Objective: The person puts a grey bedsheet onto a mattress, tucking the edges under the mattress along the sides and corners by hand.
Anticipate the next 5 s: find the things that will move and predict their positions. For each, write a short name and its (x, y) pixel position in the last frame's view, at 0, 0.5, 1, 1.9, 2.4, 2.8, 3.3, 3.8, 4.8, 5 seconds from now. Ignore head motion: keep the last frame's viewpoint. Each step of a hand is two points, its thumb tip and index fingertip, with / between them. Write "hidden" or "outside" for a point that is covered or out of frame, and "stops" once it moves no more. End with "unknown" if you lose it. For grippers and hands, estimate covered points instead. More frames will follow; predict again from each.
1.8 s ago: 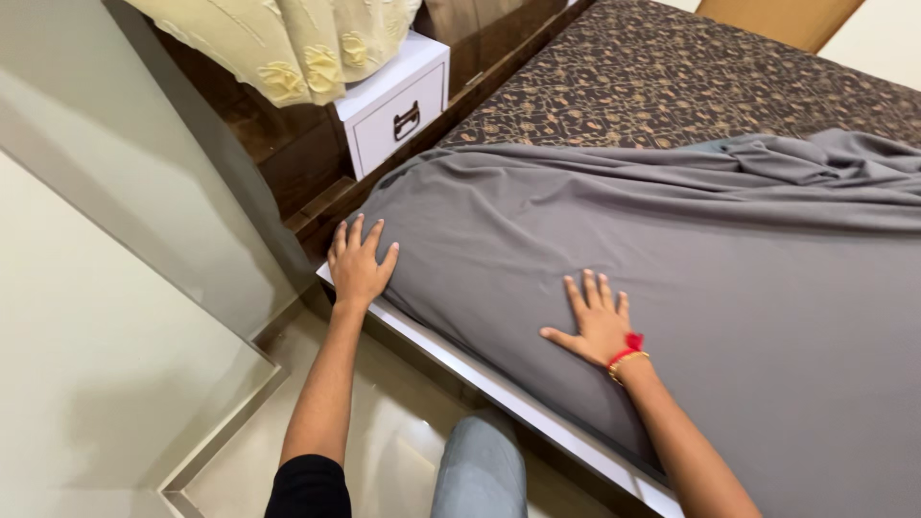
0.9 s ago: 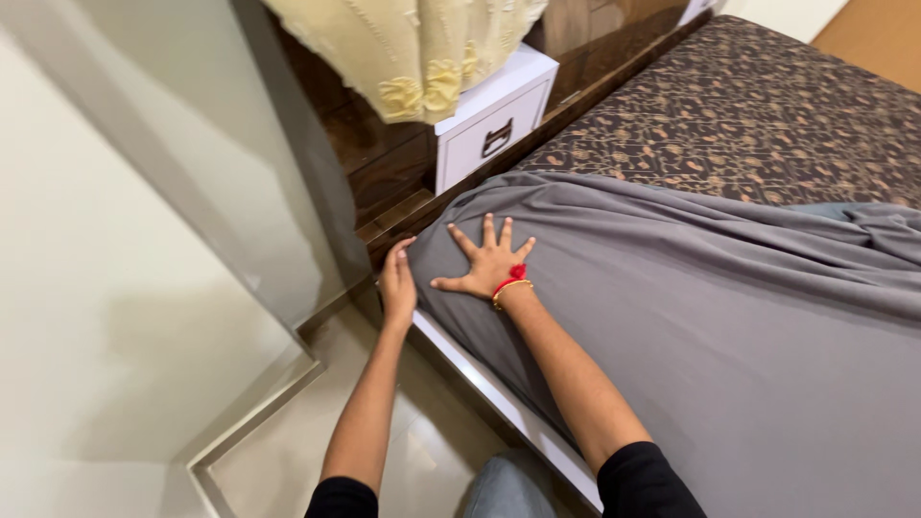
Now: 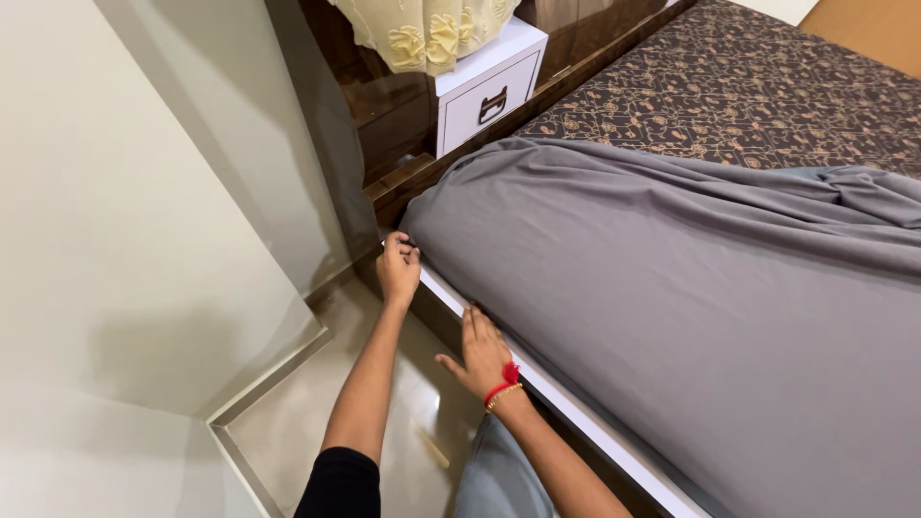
grey bedsheet: (698, 288) (719, 298) (804, 342) outside outside outside outside outside outside outside
left hand: (417, 249)/(405, 238) (438, 293)/(439, 278) (552, 307)/(555, 273) (839, 516)/(829, 447) outside/(911, 498) outside/(913, 502) outside/(912, 498) outside outside outside
right hand: (437, 359)/(471, 305) (430, 350)/(456, 289) (572, 380)/(604, 337) outside outside outside outside outside outside outside

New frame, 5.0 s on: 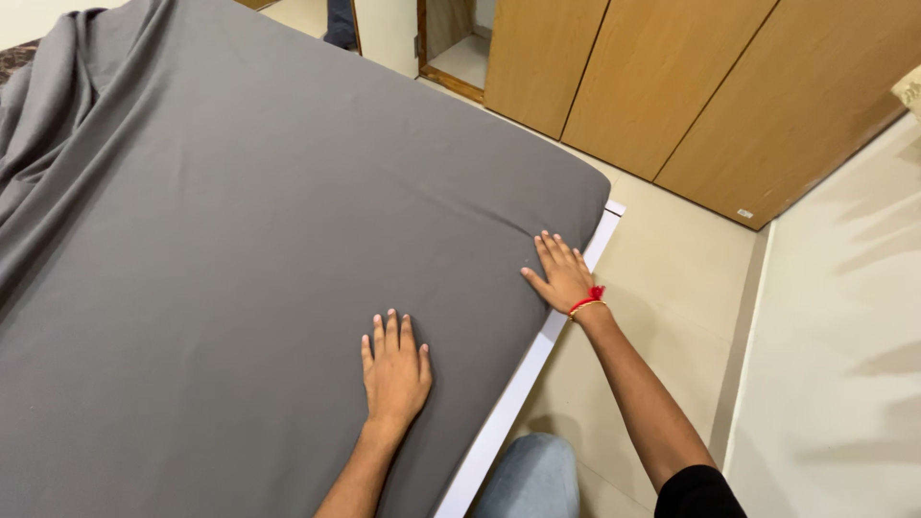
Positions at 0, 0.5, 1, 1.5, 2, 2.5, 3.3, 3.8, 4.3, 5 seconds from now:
grey bedsheet: (252, 252) (272, 281) (287, 266) (311, 224) (326, 194) (325, 200) (284, 238) (254, 276) (240, 277) (271, 241)
left hand: (421, 348)/(401, 317) (439, 345)/(417, 311) (539, 279)/(512, 239) (558, 258)/(539, 216) (559, 249)/(537, 208) (560, 252)/(540, 211) (557, 254)/(538, 213) (442, 279)/(413, 245) (425, 281)/(399, 246) (447, 300)/(416, 250)
right hand: (518, 271)/(536, 235) (541, 258)/(545, 228) (541, 254)/(540, 227) (583, 214)/(592, 225) (605, 195)/(605, 208) (614, 185)/(608, 194) (613, 187)/(613, 180) (528, 220)/(527, 191) (475, 311)/(456, 266) (496, 302)/(501, 257)

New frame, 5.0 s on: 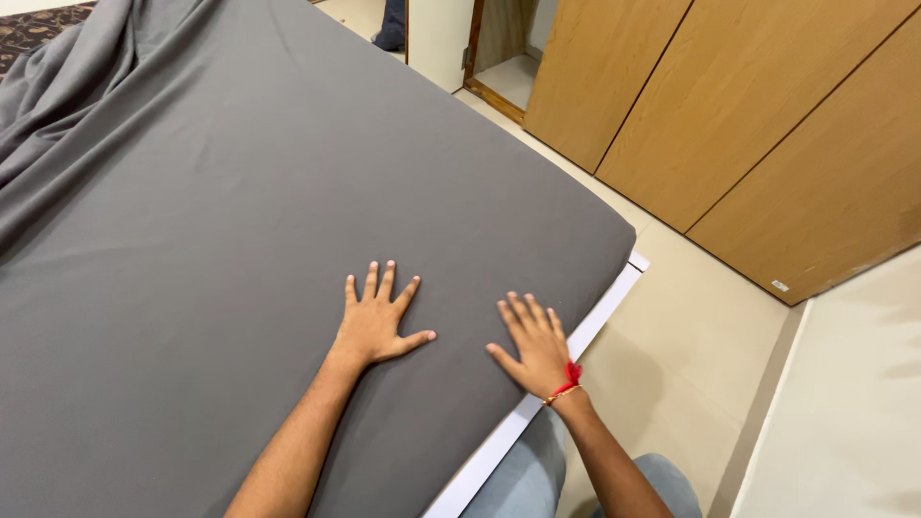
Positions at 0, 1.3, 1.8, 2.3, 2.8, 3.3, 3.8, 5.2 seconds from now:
grey bedsheet: (259, 245) (293, 232) (199, 355) (143, 414) (72, 448) (76, 442) (66, 394) (169, 342)
left hand: (435, 336)/(413, 276) (539, 348)/(520, 279) (486, 342)/(478, 302) outside outside outside outside outside
right hand: (486, 349)/(501, 300) (564, 294)/(579, 263) (563, 288)/(570, 258) (408, 368)/(408, 307) outside/(199, 471) (108, 475)/(71, 415) outside/(23, 490) (224, 377)/(219, 307)

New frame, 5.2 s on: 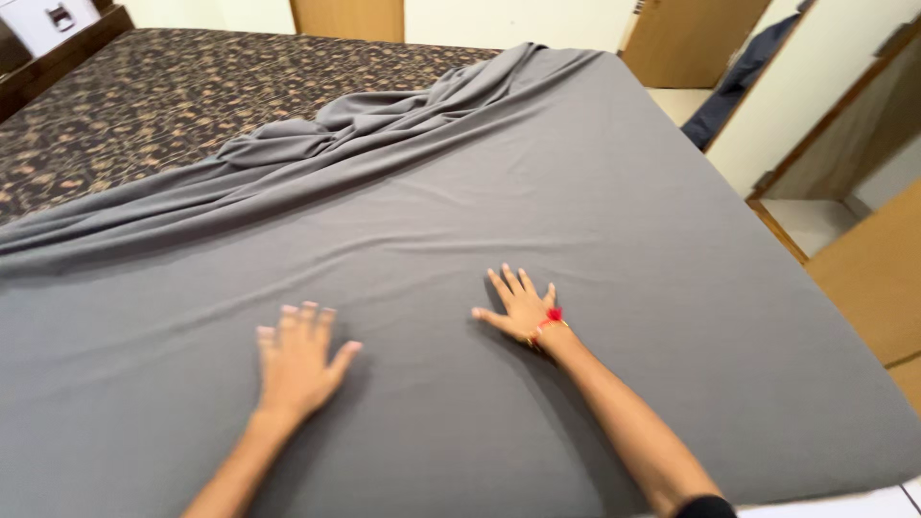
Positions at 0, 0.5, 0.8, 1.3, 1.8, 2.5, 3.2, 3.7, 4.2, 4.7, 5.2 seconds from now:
grey bedsheet: (460, 273) (488, 258) (516, 252) (501, 225) (483, 229) (535, 249) (568, 237) (557, 210) (555, 179) (561, 158) (548, 153)
left hand: (354, 348)/(322, 308) (571, 327)/(547, 284) (579, 313)/(559, 273) (569, 317)/(556, 276) (570, 314)/(549, 277) (684, 279)/(642, 270) (682, 285)/(641, 271) (655, 255)/(621, 260) (620, 172)/(594, 173) stops
right hand: (473, 317)/(491, 271) (622, 382)/(632, 339) (636, 318)/(647, 284) (652, 302)/(647, 267) (654, 319)/(620, 287) (675, 272)/(639, 245) (646, 216)/(614, 198) (624, 173)/(599, 154) (624, 170)/(596, 161) (592, 124)/(569, 109) (574, 96)/(554, 85)

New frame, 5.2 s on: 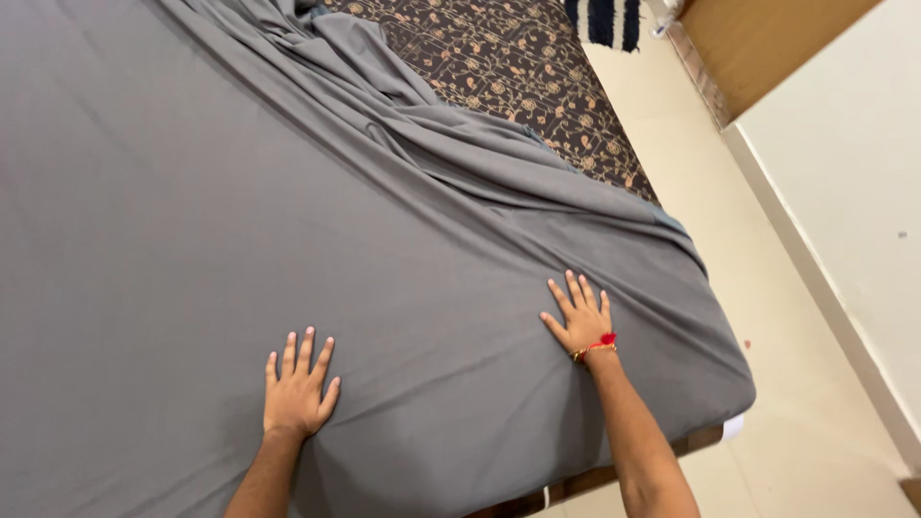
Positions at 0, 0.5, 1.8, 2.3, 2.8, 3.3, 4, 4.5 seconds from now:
grey bedsheet: (309, 259) (312, 219) (315, 186) (323, 195) (334, 203) (363, 260) (400, 273) (411, 280)
left hand: (334, 380)/(327, 339) (464, 276)/(436, 247) (514, 250)/(484, 224) (512, 247)/(483, 220) (511, 235)/(484, 209) (546, 226)/(512, 221) stops
right hand: (544, 316)/(554, 279) (544, 310)/(554, 272) (622, 166)/(631, 161) (618, 168)/(626, 160) (618, 169)/(627, 160) (612, 174)/(622, 164) (611, 173)/(616, 172) (606, 173)/(613, 175)

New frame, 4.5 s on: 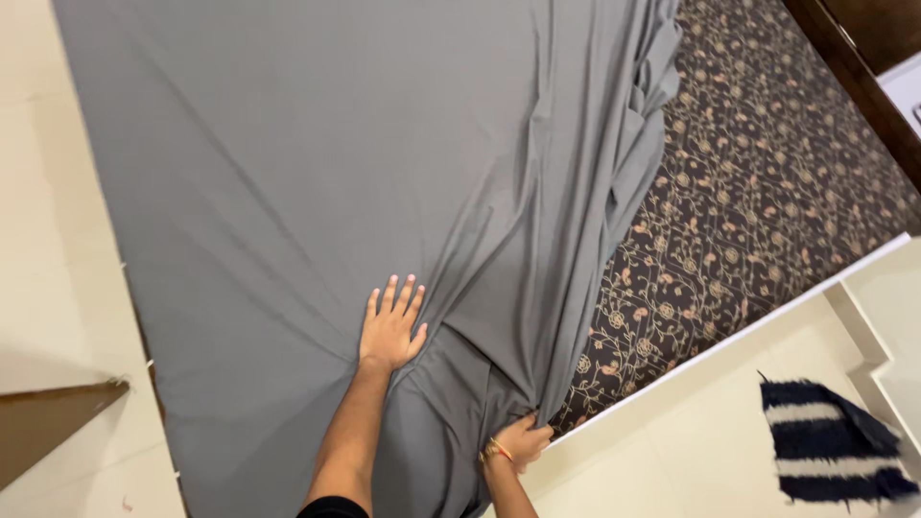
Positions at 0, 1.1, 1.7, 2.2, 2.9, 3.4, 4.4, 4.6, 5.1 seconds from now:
grey bedsheet: (360, 209) (406, 266) (422, 279) (421, 376) (398, 285) (442, 280) (457, 299) (487, 368) (496, 371)
left hand: (424, 325)/(421, 285) (456, 376)/(427, 349) (427, 495)/(396, 462) (427, 487)/(401, 464) (420, 483)/(397, 462) (430, 482)/(406, 458) (441, 494)/(412, 468) (444, 504)/(412, 480) outside
right hand: (534, 411)/(538, 425) (572, 355)/(577, 350) (603, 324)/(607, 321) (525, 357)/(536, 334) (557, 332)/(553, 322) (681, 366)/(684, 353) (668, 385)/(674, 372) (580, 445)/(585, 433) (580, 426)/(570, 425)

